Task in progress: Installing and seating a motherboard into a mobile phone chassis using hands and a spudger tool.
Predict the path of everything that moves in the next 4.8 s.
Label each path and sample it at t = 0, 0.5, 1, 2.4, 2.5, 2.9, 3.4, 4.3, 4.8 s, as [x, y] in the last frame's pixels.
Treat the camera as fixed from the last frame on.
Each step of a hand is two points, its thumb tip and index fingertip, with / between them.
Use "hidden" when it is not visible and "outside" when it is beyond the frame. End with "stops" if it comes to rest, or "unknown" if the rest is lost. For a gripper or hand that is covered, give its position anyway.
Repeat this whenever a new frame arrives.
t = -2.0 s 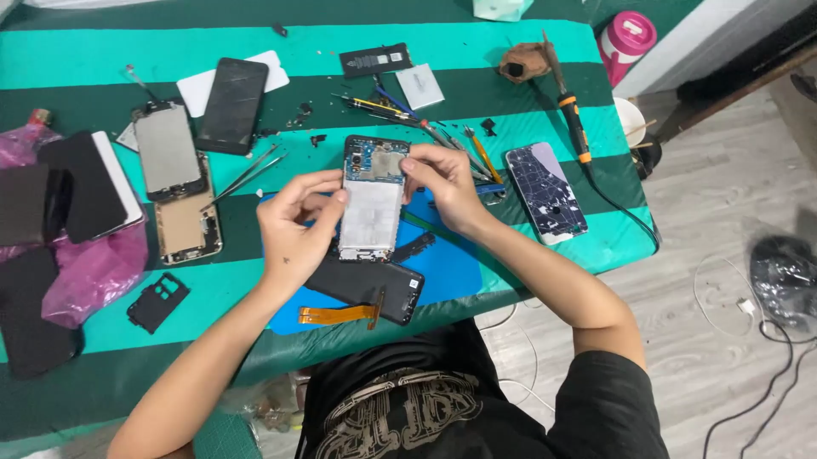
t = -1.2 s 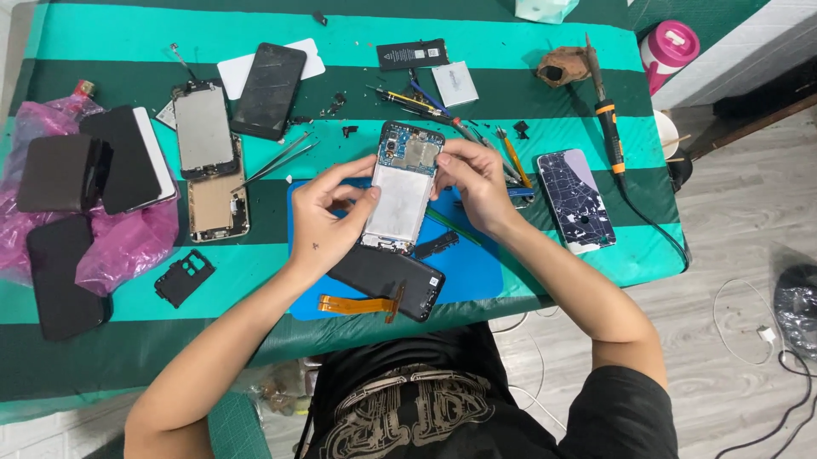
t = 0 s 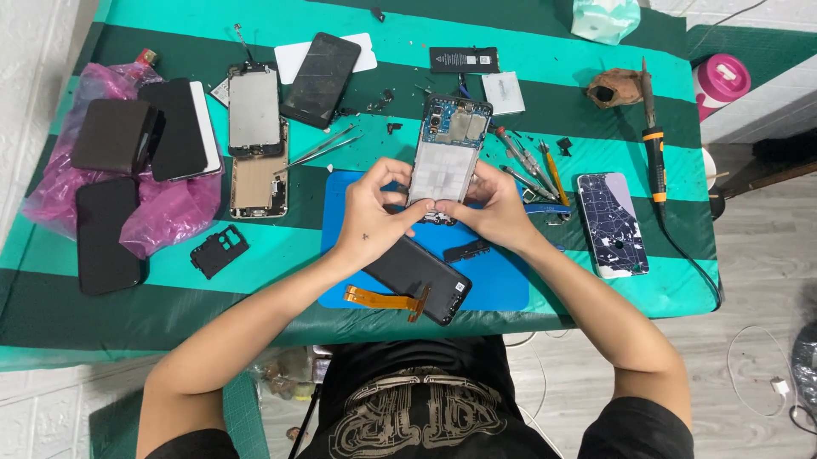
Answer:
open phone chassis with blue motherboard: [448, 158] [451, 156] [448, 155] [448, 154] [449, 156] [452, 152] [450, 149] [452, 151] [432, 134]
left hand: [428, 204]/[415, 178] [423, 198]/[420, 177] [421, 201]/[417, 176] [415, 198]/[419, 171] [417, 198]/[420, 172] [421, 196]/[424, 169] [416, 189]/[421, 162] [417, 194]/[423, 163] [403, 186]/[408, 154]
right hand: [432, 204]/[435, 163] [445, 187]/[444, 157] [441, 200]/[438, 164] [437, 200]/[438, 167] [436, 200]/[439, 167] [427, 198]/[442, 164] [439, 196]/[442, 163] [441, 194]/[445, 166] [490, 147]/[479, 143]

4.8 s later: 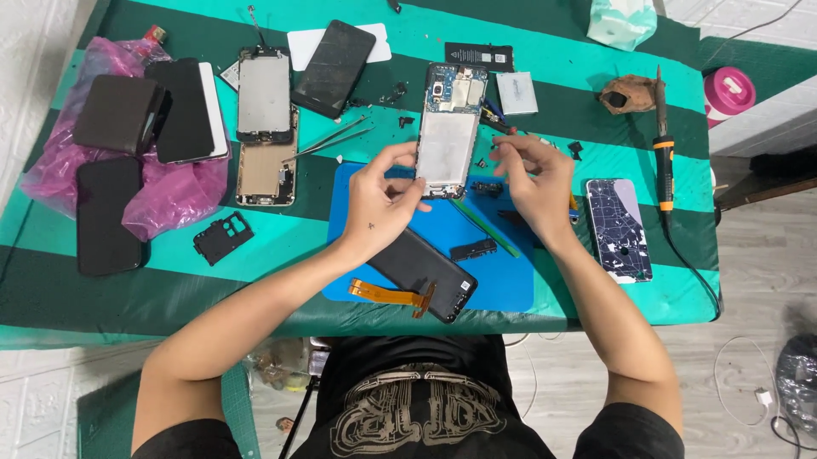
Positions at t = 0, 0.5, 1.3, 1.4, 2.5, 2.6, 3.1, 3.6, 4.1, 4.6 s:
open phone chassis with blue motherboard: [449, 130] [447, 127] [464, 139] [473, 146] [446, 132] [443, 130] [421, 112] [380, 88] [391, 101] [402, 109]
green plastic spudger: [486, 227] [486, 227] [486, 227] [486, 227] [486, 227] [486, 227] [486, 227] [486, 227] [463, 216] [484, 171]
left hand: [416, 181]/[424, 149] [417, 180]/[421, 145] [429, 191]/[435, 156] [438, 202]/[443, 162] [429, 191]/[421, 160] [428, 190]/[418, 160] [417, 175]/[401, 144] [387, 145]/[360, 115] [392, 153]/[369, 122] [401, 159]/[381, 131]
right hand: [504, 146]/[494, 142] [487, 156]/[489, 173] [465, 187]/[469, 146] [451, 194]/[459, 163] [496, 154]/[499, 133] [490, 159]/[494, 138] [482, 167]/[485, 142] [519, 159]/[486, 149] [467, 223]/[472, 210] [513, 177]/[506, 182]

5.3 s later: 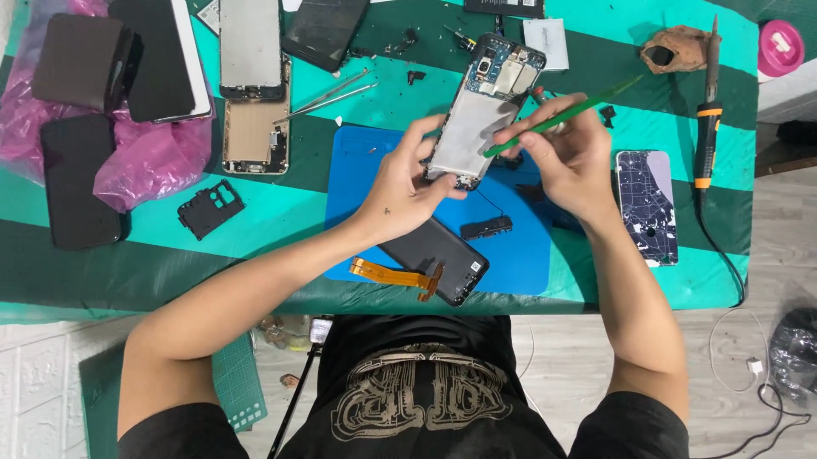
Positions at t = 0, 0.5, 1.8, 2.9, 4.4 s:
open phone chassis with blue motherboard: [483, 112] [488, 135] [480, 134] stops
green plastic spudger: [562, 117] [538, 137] [525, 158] [518, 164] [526, 158]
left hand: [448, 175]/[452, 123] [450, 192]/[457, 150] [452, 191]/[461, 144] stops
right hand: [518, 134]/[528, 122] [500, 156]/[521, 139] [486, 166]/[505, 159] [477, 172]/[492, 166] [485, 166]/[500, 160]

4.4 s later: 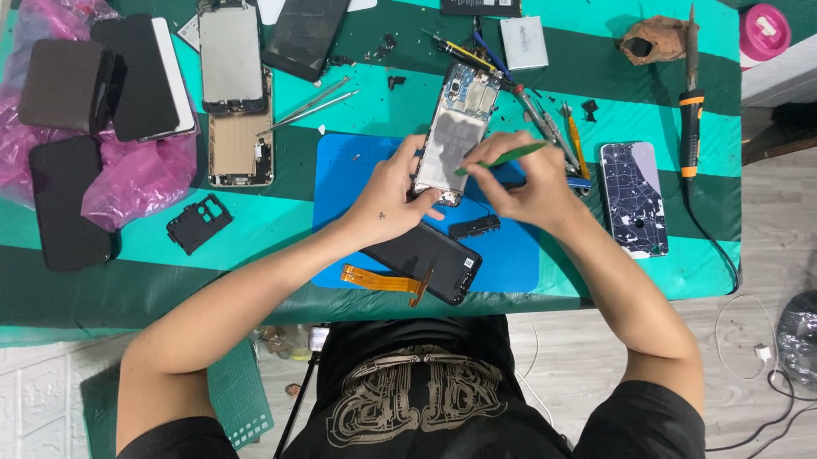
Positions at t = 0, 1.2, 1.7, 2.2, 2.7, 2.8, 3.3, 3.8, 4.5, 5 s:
open phone chassis with blue motherboard: [457, 133] [458, 131] [458, 133] [456, 132] [456, 133] [458, 132] [458, 132] [443, 115] [424, 105] [433, 106]
green plastic spudger: [506, 157] [497, 159] [495, 165] [494, 165] [490, 175] [496, 167] [494, 172] [540, 115] [525, 171] [516, 176]
left hand: [436, 191]/[440, 145] [436, 190]/[441, 146] [437, 191]/[439, 145] [436, 190]/[440, 148] [437, 190]/[437, 146] [437, 190]/[438, 146] [439, 190]/[439, 148] [433, 179]/[433, 138] [436, 178]/[417, 134] [435, 177]/[422, 129]
right hand: [466, 167]/[479, 160] [457, 167]/[468, 161] [455, 172]/[470, 166] [456, 173]/[467, 170] [455, 174]/[467, 176] [458, 169]/[472, 170] [456, 175]/[468, 175] [517, 126]/[515, 118] [462, 171]/[476, 162] [459, 172]/[466, 167]

